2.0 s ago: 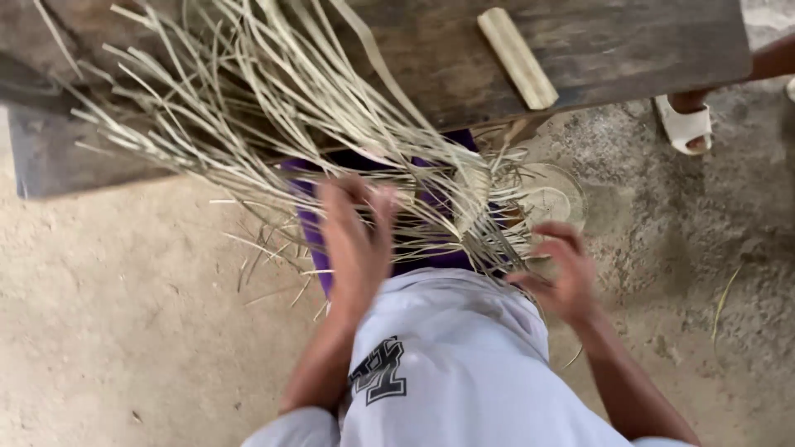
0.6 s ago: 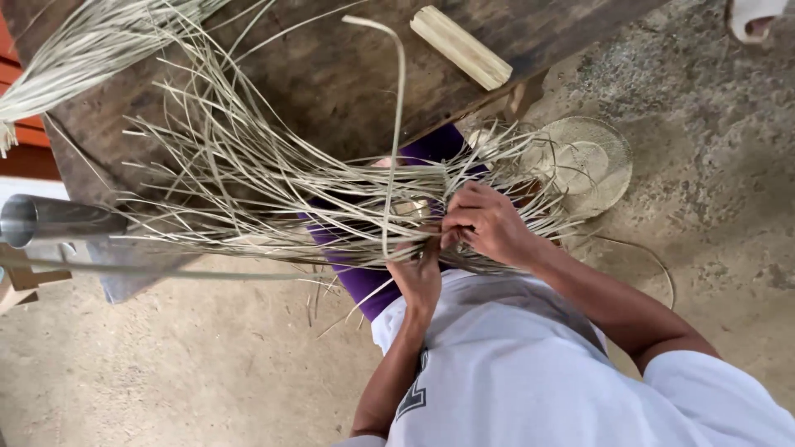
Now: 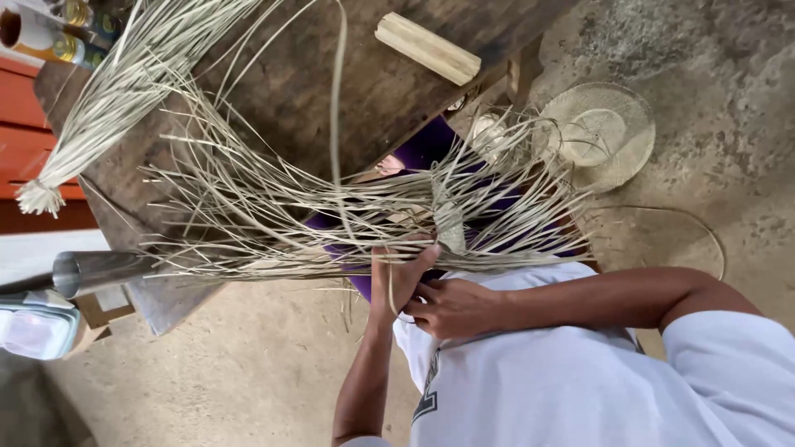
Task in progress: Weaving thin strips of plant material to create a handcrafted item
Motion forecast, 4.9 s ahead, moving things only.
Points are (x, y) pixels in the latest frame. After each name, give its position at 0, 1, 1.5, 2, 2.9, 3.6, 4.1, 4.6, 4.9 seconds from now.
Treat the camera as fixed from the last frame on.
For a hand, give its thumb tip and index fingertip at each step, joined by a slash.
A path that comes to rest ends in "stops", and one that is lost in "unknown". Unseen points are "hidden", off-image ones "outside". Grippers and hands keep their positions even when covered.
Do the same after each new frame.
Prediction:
partly woven straw piece with long loose strips: (441, 217) (444, 216) (447, 212) (445, 217) (430, 209) (420, 209) (412, 217) (425, 218) (417, 216)
left hand: (440, 245)/(431, 235) (442, 230)/(437, 225) (443, 231)/(442, 226) (432, 224)/(435, 224) (428, 234)/(429, 232) (421, 240)/(430, 244) stops
right hand: (412, 314)/(420, 317) (410, 311)/(416, 321) (400, 310)/(410, 315) (438, 345)/(440, 350) (437, 236)/(455, 236) (457, 210)/(452, 202) (431, 249)/(425, 245) outside (445, 248)/(433, 229)

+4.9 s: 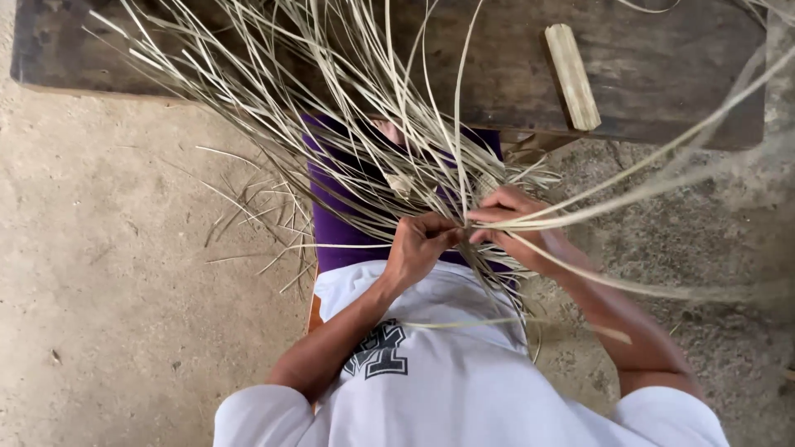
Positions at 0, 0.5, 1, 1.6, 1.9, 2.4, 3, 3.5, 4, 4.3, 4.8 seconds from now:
left hand: (463, 229)/(467, 233) (452, 229)/(460, 230) (458, 228)/(453, 241) (463, 233)/(464, 222) (464, 236)/(470, 229) (453, 224)/(455, 219) (460, 221)/(464, 220) (462, 227)/(461, 226) (448, 224)/(452, 233) (459, 220)/(465, 222) (452, 232)/(453, 228)
right hand: (468, 243)/(469, 221) (474, 245)/(462, 245) (483, 247)/(462, 240) (470, 223)/(466, 229) (463, 223)/(464, 222) (457, 248)/(473, 259) (476, 235)/(469, 225) (464, 202)/(467, 179) (462, 229)/(458, 228) (465, 237)/(463, 237) (459, 214)/(461, 219)

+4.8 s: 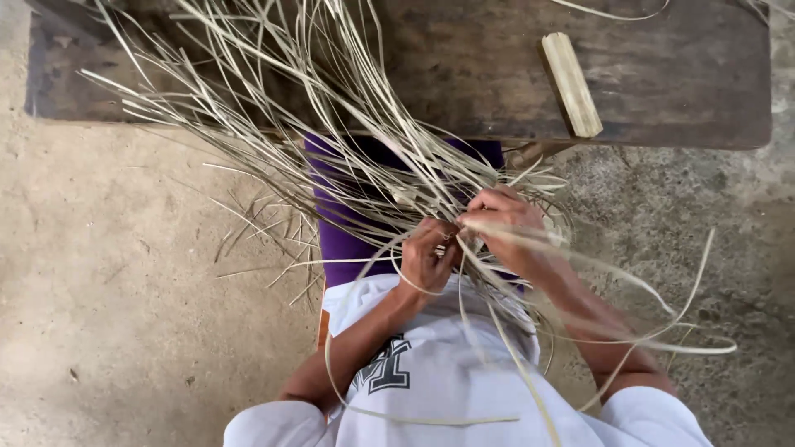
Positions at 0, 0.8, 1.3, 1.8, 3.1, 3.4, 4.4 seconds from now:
partly woven straw piece with long loose strips: (466, 205) (475, 214) (490, 222) (484, 217) (487, 215) (494, 211) (495, 224)
left hand: (460, 243)/(460, 238) (471, 241)/(471, 235) (478, 239)/(476, 247) (485, 236)/(478, 236) (467, 236)/(463, 235) (483, 232)/(472, 231) (488, 234)/(477, 239)
right hand: (466, 224)/(468, 229) (472, 222)/(476, 219) (499, 250)/(490, 245) (474, 220)/(473, 217) (496, 237)/(497, 226) (498, 234)/(493, 234) (483, 257)/(477, 261)

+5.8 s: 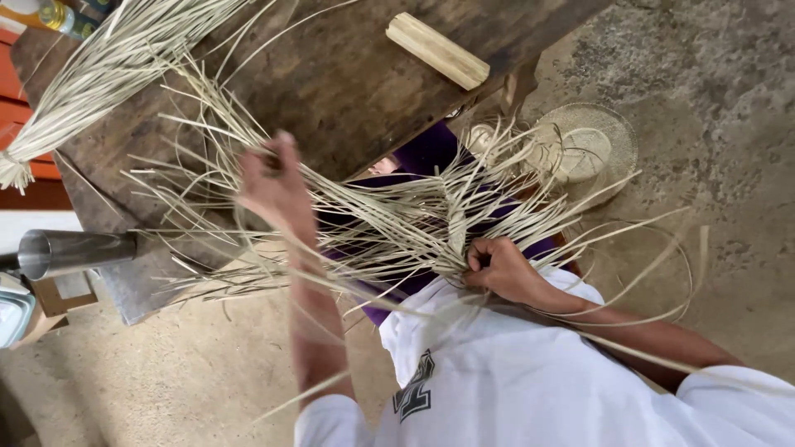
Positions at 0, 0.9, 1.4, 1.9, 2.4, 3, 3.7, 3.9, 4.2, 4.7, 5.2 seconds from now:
partly woven straw piece with long loose strips: (450, 217) (432, 214) (422, 219) (414, 216) (429, 214) (442, 223) (444, 224) (442, 224) (441, 222) (441, 224) (453, 220)
left hand: (279, 134)/(279, 145) (388, 200)/(409, 229) (421, 228)/(437, 234) (426, 230)/(427, 228) (437, 230)/(445, 230) (434, 237)/(433, 240) (436, 235)/(434, 238) (435, 236)/(431, 240) (437, 230)/(436, 241) stops
right hand: (460, 274)/(475, 268) (530, 255)/(534, 255) (642, 248)/(641, 211) (428, 230)/(418, 226) (432, 239)/(439, 242) (392, 350)/(406, 348) (395, 337)/(382, 345) (398, 338)/(384, 347) (374, 336)/(384, 344) (370, 354)/(366, 355) (394, 377)/(398, 376)

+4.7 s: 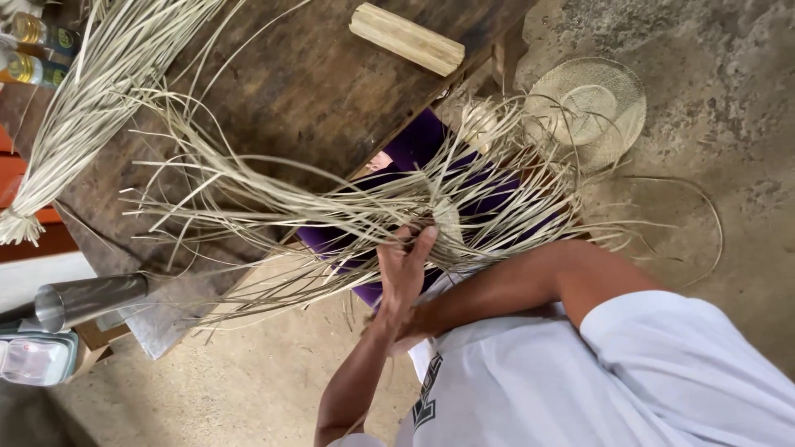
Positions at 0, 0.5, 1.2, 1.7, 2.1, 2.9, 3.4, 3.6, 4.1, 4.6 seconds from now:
partly woven straw piece with long loose strips: (443, 217) (454, 214) (438, 197) (432, 197) (433, 192) (417, 204) (422, 201) (428, 203) (436, 198) (429, 200)
left hand: (433, 225)/(440, 235) (438, 227)/(438, 236) (425, 220)/(425, 218) (426, 224)/(428, 216) (427, 224)/(436, 219) (432, 224)/(436, 218) (432, 225)/(431, 219) (432, 229)/(438, 230) (454, 224)/(455, 208) (444, 229)/(444, 220)
right hand: (394, 354)/(390, 356) (418, 379)/(422, 376) (454, 236)/(469, 242) (453, 235)/(469, 239) (494, 175)/(488, 175) (457, 234)/(432, 211) (447, 233)/(448, 226) (451, 242)/(451, 244) (448, 244)/(459, 244) (444, 232)/(450, 230)

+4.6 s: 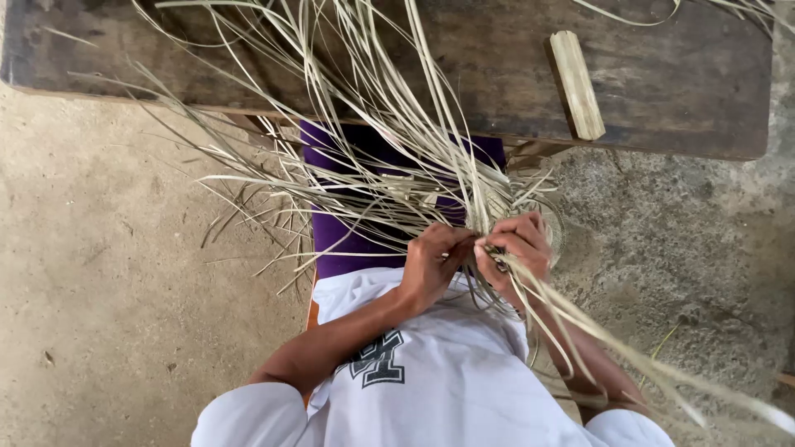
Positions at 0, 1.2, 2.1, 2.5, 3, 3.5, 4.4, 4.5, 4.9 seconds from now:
left hand: (468, 240)/(475, 234) (468, 233)/(475, 232) (464, 248)/(465, 245) (459, 241)/(466, 239) (473, 245)/(477, 236) (469, 239)/(471, 250) (475, 238)/(468, 245) (466, 252)/(451, 251) (459, 236)/(462, 238)
right hand: (477, 243)/(480, 245) (471, 254)/(478, 264) (463, 225)/(469, 221) (475, 243)/(479, 238) (469, 218)/(466, 220) (479, 247)/(475, 250) (496, 247)/(477, 244) (488, 231)/(471, 230) (477, 229)/(473, 227)

